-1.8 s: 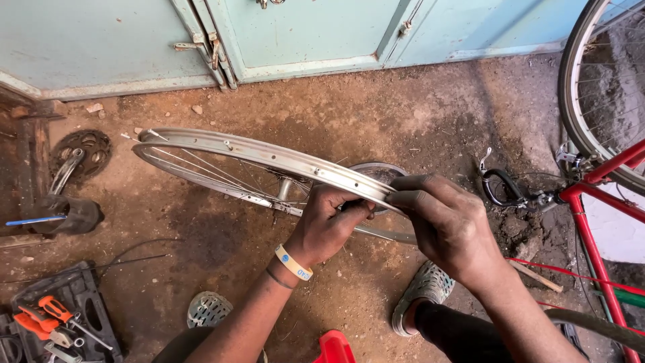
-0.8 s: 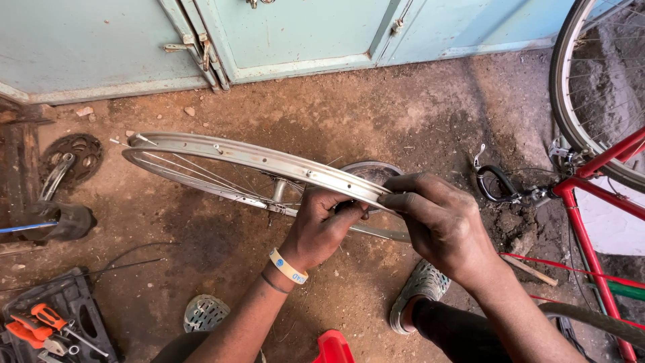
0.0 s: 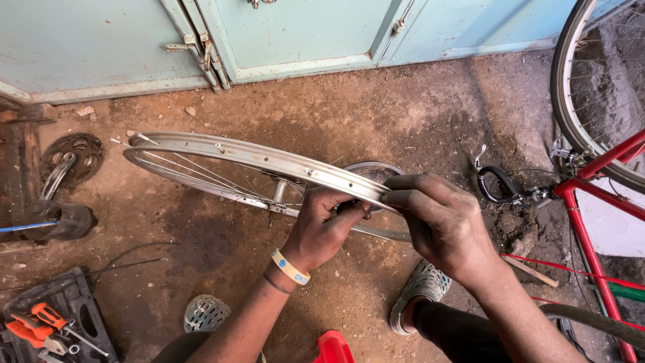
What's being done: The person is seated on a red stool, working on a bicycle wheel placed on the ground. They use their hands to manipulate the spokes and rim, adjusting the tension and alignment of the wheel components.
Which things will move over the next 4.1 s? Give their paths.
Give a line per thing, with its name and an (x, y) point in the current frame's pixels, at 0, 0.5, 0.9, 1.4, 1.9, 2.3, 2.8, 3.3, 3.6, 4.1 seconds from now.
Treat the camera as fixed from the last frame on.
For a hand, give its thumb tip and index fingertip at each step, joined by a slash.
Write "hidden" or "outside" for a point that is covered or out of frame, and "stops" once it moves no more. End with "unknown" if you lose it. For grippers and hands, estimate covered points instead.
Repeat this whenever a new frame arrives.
left hand: (364, 202)/(374, 210) (368, 204)/(379, 207) (377, 202)/(386, 200) (371, 205)/(380, 196) (378, 204)/(383, 203) (376, 210)/(382, 207) (379, 209)/(384, 208) (378, 210)/(381, 209) (381, 200)/(388, 209) (380, 198)/(386, 209)
right hand: (394, 194)/(381, 205) (399, 199)/(388, 214) (397, 200)/(382, 204) (392, 195)/(384, 203) (384, 199)/(399, 193) (385, 200)/(395, 196) (385, 193)/(392, 194) (388, 197)/(396, 191) (385, 199)/(392, 194) (389, 192)/(391, 193)

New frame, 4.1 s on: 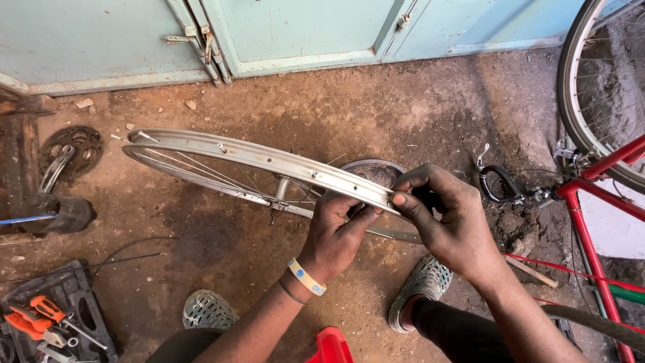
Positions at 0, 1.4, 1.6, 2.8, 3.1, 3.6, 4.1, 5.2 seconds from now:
silver spoked bicycle wheel without tire: (282, 180) (269, 172) (266, 169) (298, 185) (293, 187) (273, 189) (274, 200) (279, 188)
left hand: (383, 198)/(389, 210) (349, 183)/(365, 189) (342, 187)/(357, 192) (346, 193)/(360, 193) (347, 196)/(363, 200) (341, 207)/(357, 205) (336, 197)/(344, 196) (331, 189)/(338, 189)
right hand: (392, 192)/(394, 193) (381, 202)/(373, 202) (365, 219)/(375, 213) (376, 215)/(392, 201) (375, 221)/(393, 203) (368, 230)/(384, 213) (361, 212)/(379, 198) (362, 213)/(374, 196)

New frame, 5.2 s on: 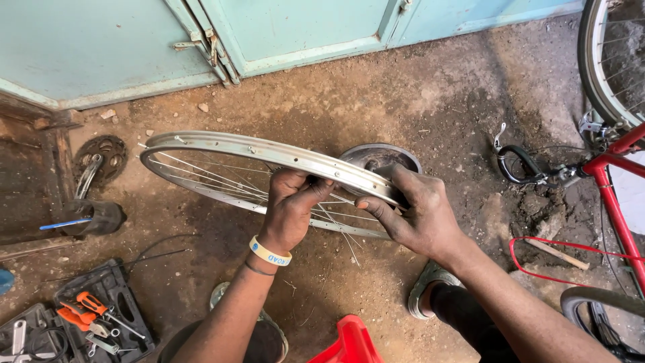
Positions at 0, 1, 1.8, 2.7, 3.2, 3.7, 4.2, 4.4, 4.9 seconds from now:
silver spoked bicycle wheel without tire: (282, 182) (246, 206) (271, 181) (252, 201) (250, 196) (239, 192) (245, 190) (251, 187) (238, 194)
left hand: (333, 179)/(340, 179) (262, 156)/(274, 134) (254, 140)/(266, 122) (251, 139)/(266, 132) (233, 144)/(276, 128) (217, 145)/(268, 122) (239, 154)/(273, 135) (243, 153)/(274, 134) (255, 157)/(269, 137)
right hand: (364, 201)/(375, 184) (334, 242)/(344, 238) (296, 213)/(305, 203) (312, 190)/(321, 189) (331, 162)/(344, 167) (348, 153)/(363, 156) (358, 177)/(360, 172) (362, 179)/(366, 159) (330, 183)/(348, 178)

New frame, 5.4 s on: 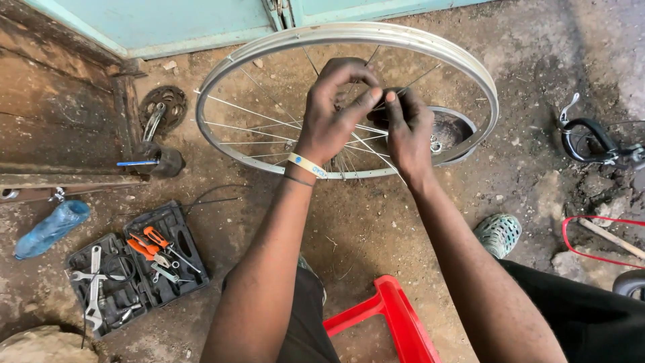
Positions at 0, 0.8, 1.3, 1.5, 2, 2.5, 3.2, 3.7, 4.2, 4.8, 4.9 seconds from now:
silver spoked bicycle wheel without tire: (346, 109) (350, 114) (341, 115) (344, 119) (370, 130) (377, 134) (375, 114) (350, 113) (350, 114) (356, 120) (355, 120)
left hand: (379, 91)/(377, 88) (367, 106)/(368, 105) (365, 108)/(362, 111) (365, 100)/(363, 112) (357, 88)/(359, 101) (368, 108)/(372, 113) (378, 95)/(377, 120) (354, 82)/(351, 111) (346, 79)/(347, 110) (373, 83)/(367, 117) (378, 87)/(367, 124)
right hand: (387, 95)/(377, 99) (363, 137)/(356, 131) (344, 162)/(343, 151) (349, 167)/(361, 154) (404, 168)/(411, 167) (448, 167)/(440, 176) (420, 113)/(409, 112) (359, 127)/(359, 134) (429, 149)/(424, 158) (445, 119)/(417, 126) (435, 107)/(407, 118)

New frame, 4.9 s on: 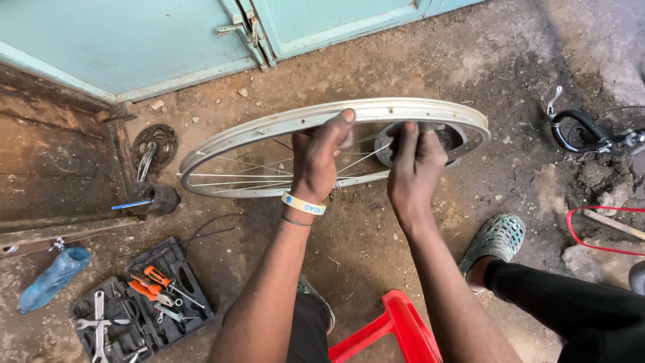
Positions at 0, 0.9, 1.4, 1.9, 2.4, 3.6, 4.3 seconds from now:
silver spoked bicycle wheel without tire: (333, 147) (337, 151) (335, 154) (339, 163) (345, 156) (387, 171) (392, 167)
left hand: (347, 115)/(343, 151) (360, 119)/(357, 149) (354, 141)/(345, 162) (365, 155)/(348, 168) (381, 146)/(374, 170) (365, 131)/(350, 164) (397, 139)/(399, 168)
right hand: (411, 125)/(385, 138) (314, 130)/(311, 124) (282, 125)/(277, 119) (306, 141)/(303, 133) (284, 120)/(283, 110) (412, 177)/(426, 176) (437, 165)/(416, 171)

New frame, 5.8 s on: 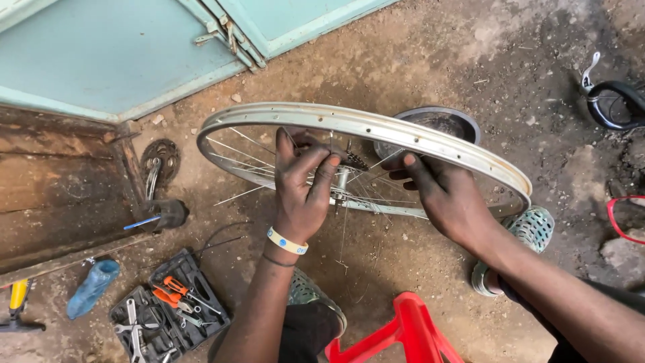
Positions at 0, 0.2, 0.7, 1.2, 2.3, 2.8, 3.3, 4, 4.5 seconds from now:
silver spoked bicycle wheel without tire: (355, 161) (361, 155) (363, 160) (355, 174) (339, 225) (342, 224) (340, 227) (335, 220) (340, 212)
left hand: (332, 156)/(341, 163) (340, 150)/(345, 158) (330, 152)/(334, 162) (301, 156)/(310, 180) (286, 220)/(271, 216) (269, 185)/(294, 214) (268, 189)/(292, 218) (272, 173)/(288, 163) (270, 172)/(294, 165)
right hand: (408, 155)/(391, 166) (418, 154)/(398, 162) (429, 152)/(422, 157) (432, 148)/(417, 164) (360, 203)/(351, 217) (351, 212)/(351, 217) (348, 218)/(341, 218) (340, 220)/(336, 220) (412, 202)/(417, 205)

